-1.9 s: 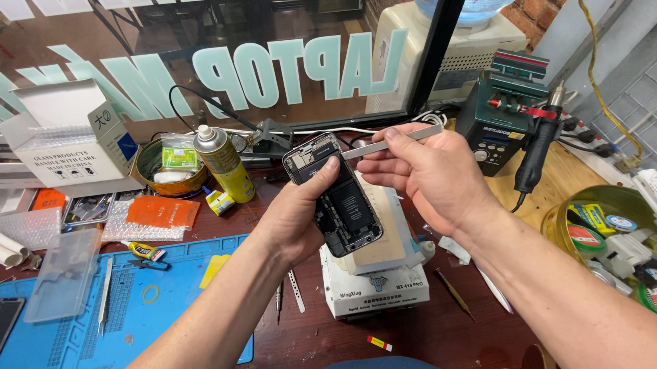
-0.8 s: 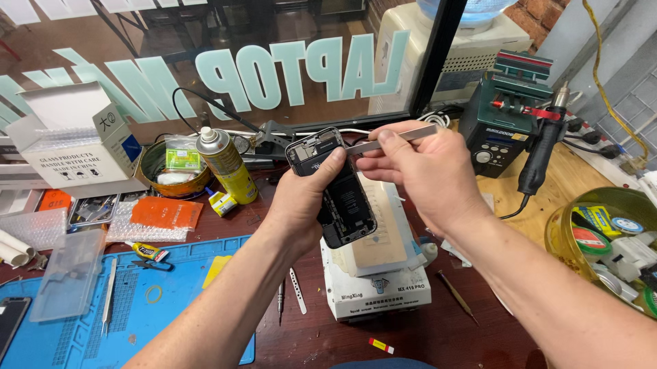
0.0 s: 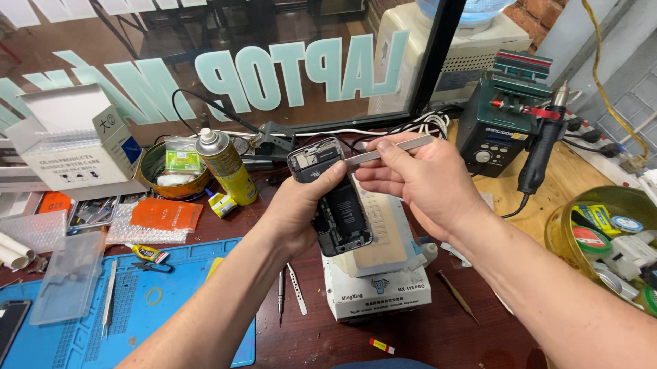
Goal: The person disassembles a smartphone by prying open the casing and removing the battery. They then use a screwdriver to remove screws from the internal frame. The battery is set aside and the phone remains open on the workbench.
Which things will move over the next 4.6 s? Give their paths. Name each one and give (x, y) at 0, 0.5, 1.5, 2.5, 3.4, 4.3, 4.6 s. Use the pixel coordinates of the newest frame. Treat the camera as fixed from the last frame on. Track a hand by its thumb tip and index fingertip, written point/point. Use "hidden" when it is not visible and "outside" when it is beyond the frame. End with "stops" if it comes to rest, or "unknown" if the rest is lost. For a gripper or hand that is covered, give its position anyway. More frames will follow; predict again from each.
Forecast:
flat metal pry tool: (389, 151) (380, 156) (378, 157) (380, 152) (379, 157) (403, 151) (425, 115)
left hand: (340, 165)/(346, 168) (326, 167)/(345, 175) (328, 166)/(343, 170) (318, 155)/(339, 165) (316, 161)/(345, 174) (355, 177)/(354, 172) (335, 172)/(335, 167)
right hand: (382, 142)/(366, 149) (380, 147)/(362, 152) (374, 149)/(360, 153) (371, 152)/(357, 148) (373, 152)/(354, 153) (404, 137)/(386, 149) (426, 105)/(414, 113)

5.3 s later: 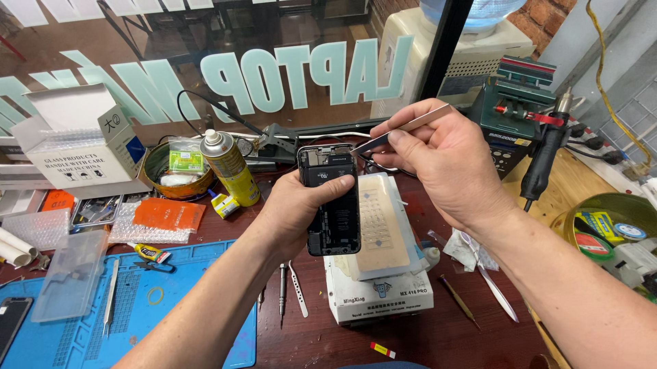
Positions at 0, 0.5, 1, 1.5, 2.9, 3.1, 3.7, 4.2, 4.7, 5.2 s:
opened smartphone: (330, 200) (332, 202) (329, 197) (329, 202) (337, 206) (333, 209) (337, 215) (324, 197) (329, 199) (327, 206)
flat metal pry tool: (401, 130) (395, 142) (399, 153) (394, 166) (381, 185) (378, 196) (378, 193) (364, 180) (359, 185) (357, 184)
left hand: (350, 181)/(350, 178) (356, 186)/(350, 174) (361, 187)/(310, 125) (355, 186)/(320, 143) (362, 198)/(331, 137) (361, 205)/(333, 145) (362, 202)/(330, 154) (336, 164)/(317, 152) (341, 167)/(317, 145) (353, 176)/(324, 158)
right hand: (394, 131)/(389, 124) (383, 143)/(380, 141) (388, 149)/(397, 149) (396, 159)/(393, 163) (378, 194)/(377, 211) (381, 198)/(383, 211) (385, 198)/(387, 212) (367, 179)/(367, 191) (364, 184)/(369, 191) (361, 195)/(371, 213)

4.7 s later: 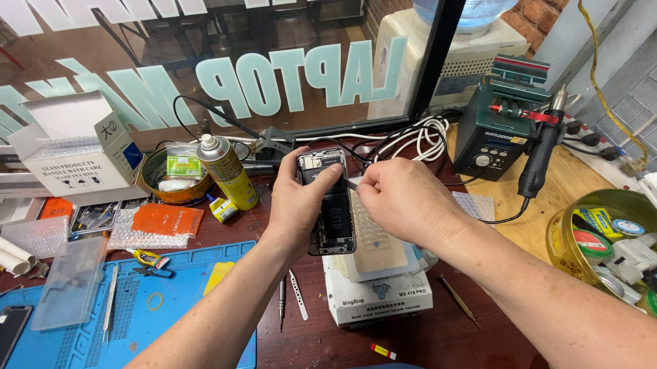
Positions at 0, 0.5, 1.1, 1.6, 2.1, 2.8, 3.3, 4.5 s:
opened smartphone: (326, 201) (325, 208) (326, 207) (313, 194) (298, 238) (265, 275) (175, 311) (179, 303)
flat metal pry tool: (356, 187) (354, 186) (355, 191) (365, 167) (386, 221) (280, 227) (182, 268) (188, 279)
left hand: (338, 169)/(314, 148) (350, 178)/(321, 160) (340, 172)/(335, 164) (317, 151)/(306, 156) (292, 195)/(295, 204) (252, 232)/(255, 241) (158, 266)/(168, 267) (156, 280)/(172, 276)
right hand: (361, 185)/(366, 192) (358, 197)/(368, 215) (357, 192)/(353, 204) (372, 173)/(366, 186) (375, 217)/(379, 214) (269, 237)/(282, 253) (176, 285)/(184, 295) (169, 295)/(172, 270)

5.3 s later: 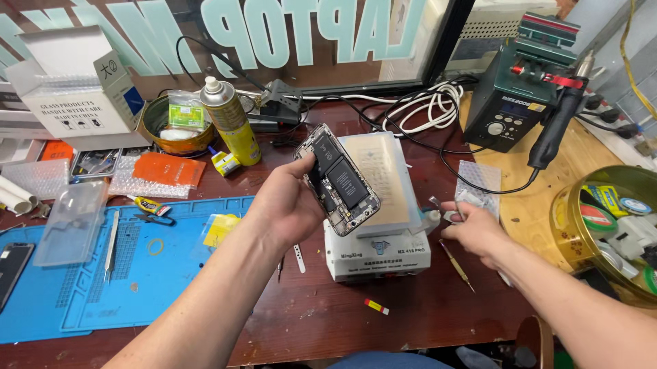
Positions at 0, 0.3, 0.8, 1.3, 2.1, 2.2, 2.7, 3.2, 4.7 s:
opened smartphone: (338, 180) (345, 178) (354, 167) (346, 162) (350, 167) (350, 167) (346, 166) (339, 165) (382, 183)
flat metal pry tool: (458, 210) (458, 185) (457, 106) (425, 93) (401, 77) (399, 77) (408, 80) (417, 91) (521, 211)
small translucent squeeze bottle: (431, 220) (432, 209) (442, 123) (402, 118) (384, 107) (383, 107) (389, 112) (398, 120) (461, 166)
left hand: (312, 152)/(334, 152) (325, 147)/(351, 152) (332, 121)/(356, 130) (328, 124)/(346, 130) (331, 131)/(351, 135) (331, 131)/(351, 136) (326, 134)/(344, 139) (323, 136)/(337, 138) (386, 149)/(383, 155)
right hand: (443, 231)/(441, 208) (423, 223)/(425, 209) (437, 132)/(432, 125) (392, 128)/(409, 118) (374, 119)/(400, 112) (375, 117)/(400, 113) (378, 118)/(399, 117) (387, 124)/(400, 120) (465, 142)/(456, 173)

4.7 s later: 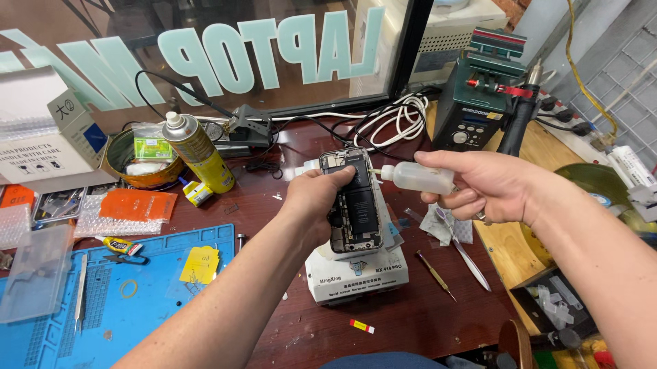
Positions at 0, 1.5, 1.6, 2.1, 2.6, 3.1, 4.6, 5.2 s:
opened smartphone: (351, 200) (313, 184) (314, 183) (330, 190) (333, 199) (329, 186) (312, 192) (307, 184)
flat metal pry tool: (479, 214) (430, 163) (441, 153) (450, 131) (420, 140) (381, 123) (346, 154) (360, 142)
small translucent squeeze bottle: (421, 178) (402, 179) (402, 179) (402, 179) (402, 179) (402, 179) hidden hidden
left hand: (351, 168)/(349, 173) (290, 159)/(302, 159) (294, 158)/(308, 158) (311, 162)/(325, 166) (316, 167)/(333, 170) (302, 148)/(322, 150) (323, 152)/(319, 151) (301, 141)/(300, 145)
right hand: (422, 155)/(418, 184) (417, 169)/(424, 163) (437, 158)/(435, 157) (447, 132)/(440, 129) (409, 138)/(404, 138) (366, 118)/(369, 119) (353, 145)/(351, 148) (349, 139)/(351, 141)

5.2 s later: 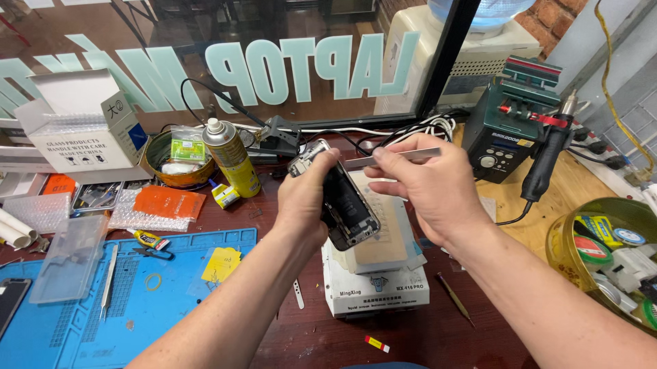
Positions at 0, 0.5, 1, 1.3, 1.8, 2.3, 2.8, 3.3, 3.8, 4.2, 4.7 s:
opened smartphone: (336, 195) (329, 188) (336, 194) (333, 178) (338, 188) (343, 191) (345, 191) (339, 197) (347, 195) (348, 207) (357, 209)
flat metal pry tool: (392, 158) (391, 171) (385, 176) (393, 175) (396, 182) (395, 182) (395, 180) (416, 172) (407, 168) (405, 180) (402, 171)
left hand: (334, 153)/(332, 156) (319, 145)/(319, 153) (353, 161)/(334, 164) (348, 145)/(332, 150) (356, 173)/(332, 158) (351, 174)/(342, 168) (349, 177)/(341, 165) (349, 187)/(332, 166) (377, 179)/(341, 158) (375, 186)/(356, 175) (358, 189)/(365, 176)
right hand: (382, 155)/(383, 157) (378, 166)/(379, 169) (369, 172)/(370, 176) (372, 170)/(376, 177) (380, 177)/(389, 177) (382, 177)/(389, 175) (376, 178)/(388, 177) (395, 166)/(404, 168) (389, 160)/(397, 167) (385, 175)/(391, 179) (392, 164)/(398, 167)

